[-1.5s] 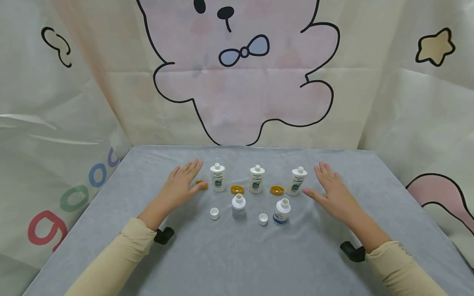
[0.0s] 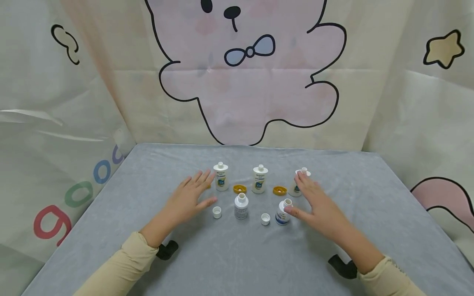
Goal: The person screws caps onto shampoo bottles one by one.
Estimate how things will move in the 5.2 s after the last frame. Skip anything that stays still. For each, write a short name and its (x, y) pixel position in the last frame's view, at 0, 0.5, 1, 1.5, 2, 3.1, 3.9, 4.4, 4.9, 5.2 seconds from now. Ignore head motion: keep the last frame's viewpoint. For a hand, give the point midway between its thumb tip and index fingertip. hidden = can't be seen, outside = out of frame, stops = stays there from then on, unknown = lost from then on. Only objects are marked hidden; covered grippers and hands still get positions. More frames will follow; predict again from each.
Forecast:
small white bottle with grey label: (241, 206) (241, 206) (241, 206) (241, 206) (241, 206) (241, 206) (241, 205) (241, 206) (244, 193) (249, 192)
white screw cap: (217, 212) (217, 212) (217, 212) (217, 212) (217, 212) (217, 212) (217, 211) (216, 210) (226, 185) (230, 180)
left hand: (218, 187) (223, 197) (226, 202) (227, 204) (227, 204) (225, 211) (223, 213) (221, 211) (233, 189) (237, 183)
right hand: (294, 193) (281, 197) (268, 200) (260, 202) (255, 203) (243, 202) (242, 203) (242, 203) (246, 190) (249, 188)

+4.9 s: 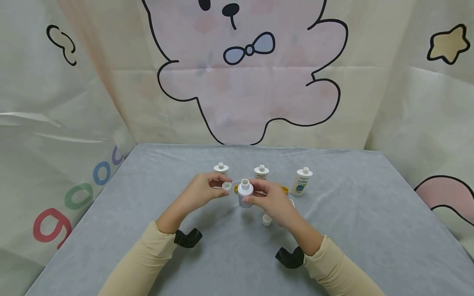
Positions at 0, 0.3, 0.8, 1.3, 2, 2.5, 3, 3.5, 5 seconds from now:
small white bottle with grey label: (245, 194) (250, 193) stops
white screw cap: (227, 187) (231, 181) (233, 180) (233, 176) (233, 176) (234, 175) (237, 179) (239, 181) (240, 183)
left hand: (234, 190) (237, 184) (237, 184) (238, 180) (239, 176) (239, 173) (242, 177) (245, 181) (245, 180)

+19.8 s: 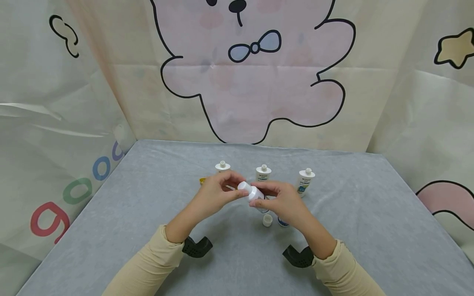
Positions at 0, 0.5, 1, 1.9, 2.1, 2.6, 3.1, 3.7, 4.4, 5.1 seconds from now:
small white bottle with grey label: (257, 197) (256, 203) (247, 201) (238, 210) stops
white screw cap: (244, 187) (243, 187) (239, 186) (237, 197) stops
small white bottle with blue label: (283, 223) (283, 223) (283, 223) (283, 223) (283, 223) (283, 223) (283, 223) (283, 223) (288, 213) (289, 207)
left hand: (250, 190) (250, 189) (248, 187) (246, 199) (246, 199) (248, 202) (254, 195) (282, 216) (281, 224) (280, 225)
right hand: (254, 195) (252, 197) (247, 198) (240, 206) (239, 208) (242, 208) (262, 193) (290, 196) (290, 211) (291, 209)

